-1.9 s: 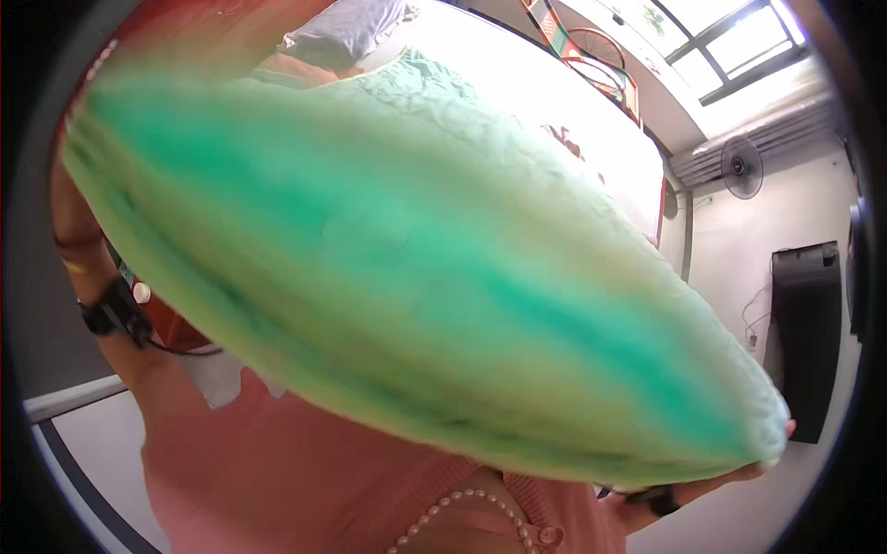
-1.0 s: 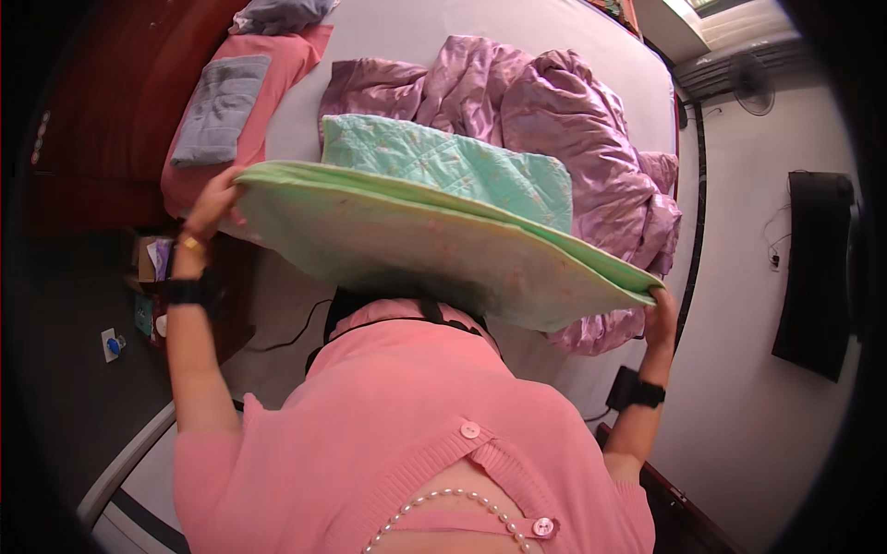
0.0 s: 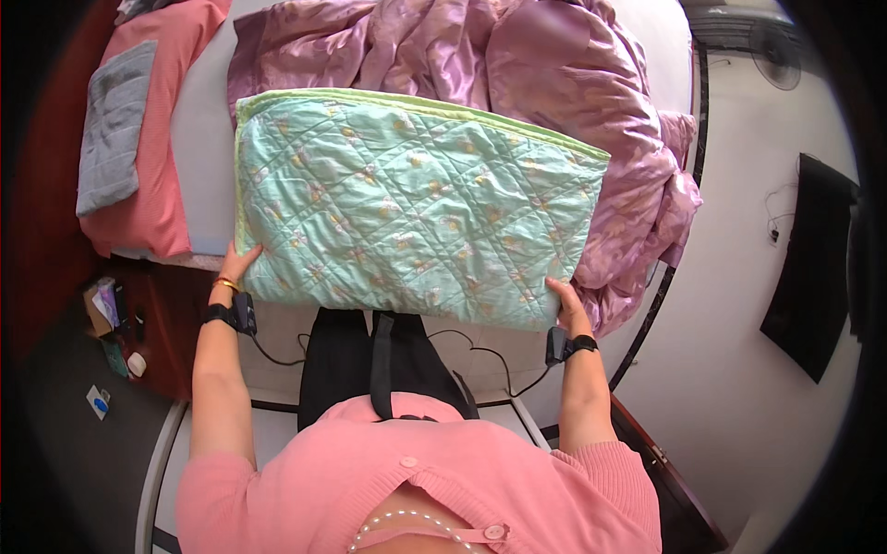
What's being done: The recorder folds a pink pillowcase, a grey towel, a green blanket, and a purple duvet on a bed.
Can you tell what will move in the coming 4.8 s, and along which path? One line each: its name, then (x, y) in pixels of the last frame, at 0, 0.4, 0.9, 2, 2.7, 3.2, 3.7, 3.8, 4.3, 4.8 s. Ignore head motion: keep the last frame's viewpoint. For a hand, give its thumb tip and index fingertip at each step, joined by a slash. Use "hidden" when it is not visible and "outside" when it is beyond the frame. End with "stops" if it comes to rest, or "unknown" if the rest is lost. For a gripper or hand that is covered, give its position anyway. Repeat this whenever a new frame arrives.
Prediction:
mint green quilted blanket: (416, 208) (371, 209) (312, 216) (323, 207) (311, 206) (309, 202) (295, 231) (266, 229) hidden (75, 150)
left hand: (260, 246)/(245, 233) (274, 239)/(262, 220) (234, 220)/(239, 210) (288, 275)/(273, 271) (277, 272)/(265, 263) (265, 250)/(238, 237) (249, 292)/(248, 270) (210, 287)/(203, 254) unknown
right hand: (553, 279)/(548, 273) (438, 317)/(447, 266) (345, 280)/(338, 255) (440, 204)/(449, 184) (416, 164)/(442, 138) (404, 174)/(409, 161) (405, 195)/(403, 174) (395, 174)/(393, 146) (129, 66)/(140, 17) (250, 206)/(256, 209)

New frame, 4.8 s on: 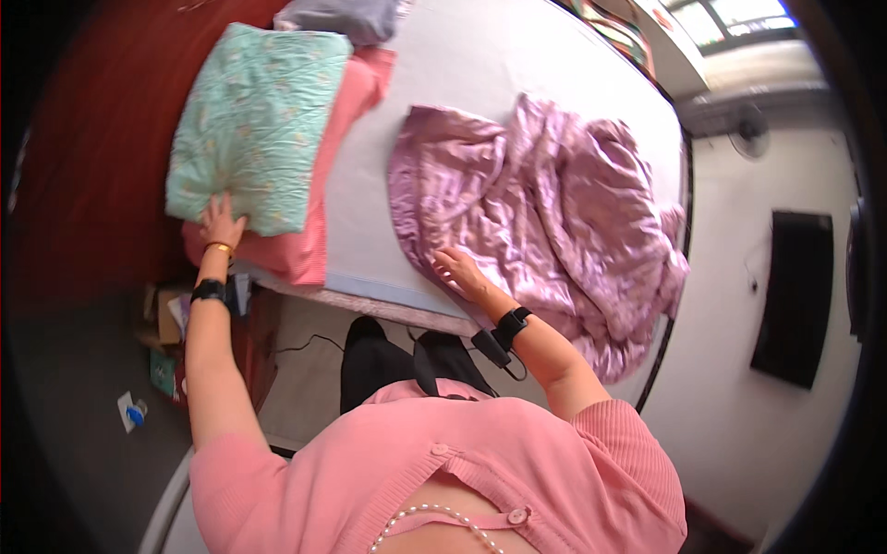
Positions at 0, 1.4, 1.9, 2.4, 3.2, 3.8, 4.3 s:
mint green quilted blanket: (256, 127) (292, 118) (292, 118) (292, 118) (292, 118) (292, 118) hidden
purple satin duvet: (541, 222) (576, 250) (603, 289) (453, 97) (519, 150) (595, 173) (583, 182)
left hand: (245, 218)/(229, 189) (508, 303)/(510, 298) (620, 401)/(630, 401) (102, 118)/(113, 90) (428, 253)/(415, 272) (312, 231)/(322, 209) (289, 114)/(279, 81)
right hand: (441, 253)/(435, 258) (592, 382)/(599, 377) (676, 332)/(665, 328) unknown

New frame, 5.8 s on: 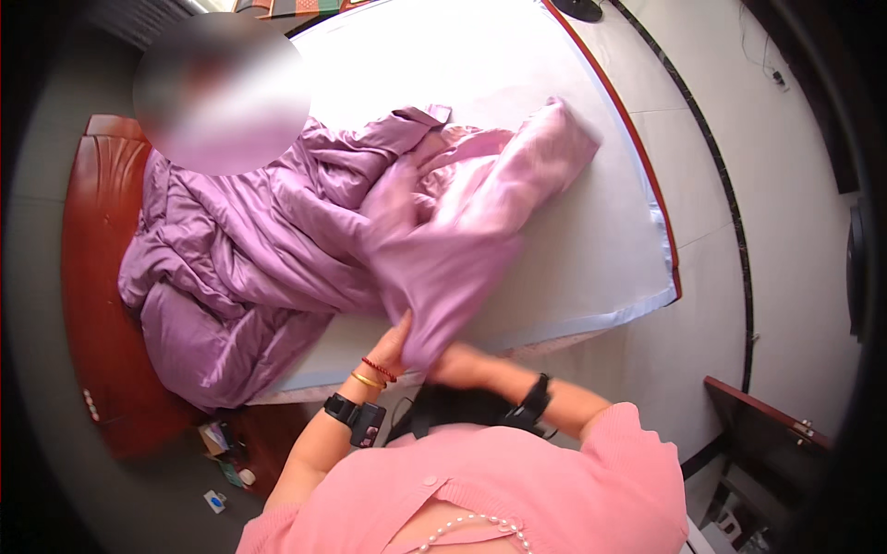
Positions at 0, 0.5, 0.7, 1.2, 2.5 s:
purple satin duvet: (346, 229) (272, 317) (270, 314) (261, 309) (421, 147)
left hand: (413, 312)/(431, 316) (271, 446)/(272, 419) (273, 507)/(270, 485) (311, 506)/(313, 493) (624, 216)/(604, 131)
right hand: (428, 365)/(416, 354) (421, 359)/(421, 327) (362, 314)/(361, 320) (352, 311)/(359, 321) (727, 57)/(730, 51)

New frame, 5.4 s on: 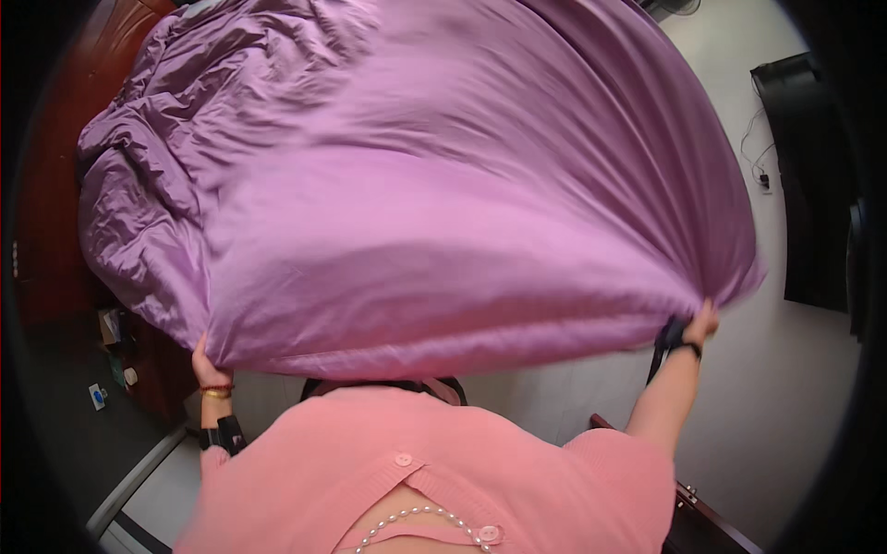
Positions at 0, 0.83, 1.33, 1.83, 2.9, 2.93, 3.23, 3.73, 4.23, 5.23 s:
purple satin duvet: (416, 187) (387, 228) (391, 170) (399, 196) (401, 197) (396, 194) (362, 172) (287, 145) (287, 145) (252, 101)
left hand: (204, 330)/(216, 320) (127, 347)/(133, 339) (235, 130)/(242, 130) (282, 236)/(291, 245) (309, 286)/(313, 290) (312, 285)/(317, 290) (323, 281)/(329, 289) (180, 302)/(190, 313) (153, 297)/(173, 312) (110, 153)/(109, 137)
right hand: (708, 292)/(705, 297) (632, 349)/(631, 350) (622, 190)/(622, 190) (592, 283)/(581, 290) (662, 325)/(657, 333) (657, 320)/(650, 327) (574, 247)/(583, 242) (385, 273)/(384, 273) (236, 245)/(241, 241) (158, 172)/(170, 141)

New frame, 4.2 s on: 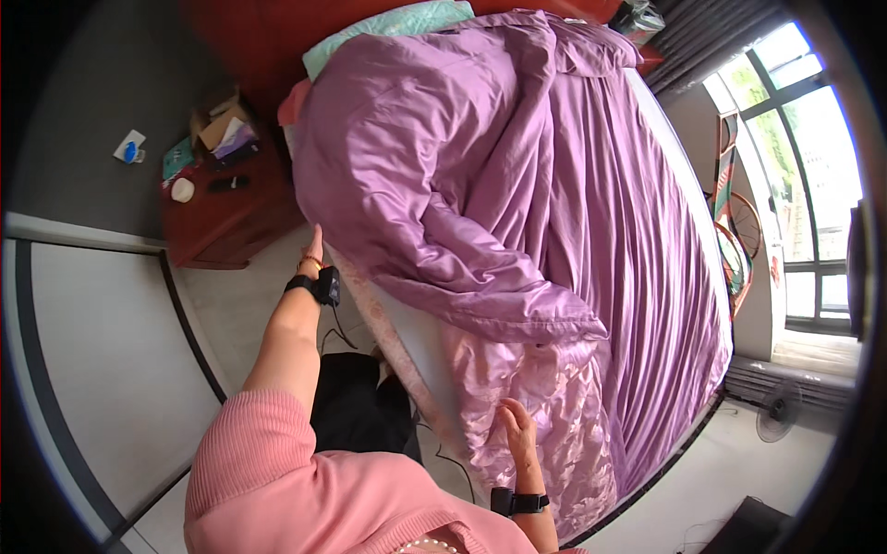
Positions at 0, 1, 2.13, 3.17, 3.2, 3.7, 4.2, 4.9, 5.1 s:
purple satin duvet: (527, 229) (562, 196) (464, 215) (496, 219) (494, 224) (468, 249) (513, 219) (519, 208) (516, 206)
left hand: (321, 221)/(312, 243) (595, 237)/(616, 223) outside (385, 62)/(391, 59) (386, 50)/(392, 48) outside outside outside (485, 8)/outside
right hand: (502, 409)/(501, 401) (540, 263)/(569, 243) (499, 225)/(533, 229) (470, 170)/(478, 171) (471, 172)/(479, 175) (548, 116)/(554, 112) (460, 147)/(483, 124) (402, 98)/(432, 77) (398, 96)/(427, 78)

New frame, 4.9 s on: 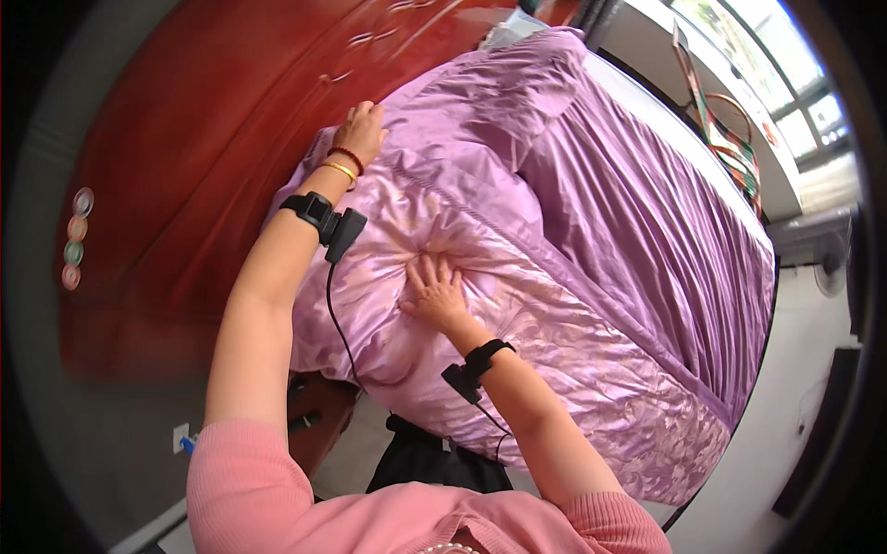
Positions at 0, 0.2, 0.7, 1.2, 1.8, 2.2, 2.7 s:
purple satin duvet: (534, 256) (533, 245) (559, 259) (525, 252) (533, 247) (536, 249) (520, 271)
left hand: (384, 131)/(381, 108) (402, 125)/(392, 92) (453, 97)/(455, 87) (407, 108)/(395, 95) (411, 116)/(393, 96) (413, 90)/(416, 94) (291, 238)/(299, 226)
right hand: (405, 305)/(414, 262) (400, 305)/(410, 263) (402, 296)/(411, 256) (373, 286)/(386, 244) (381, 289)/(398, 245) (378, 288)/(394, 246) (404, 287)/(413, 259)

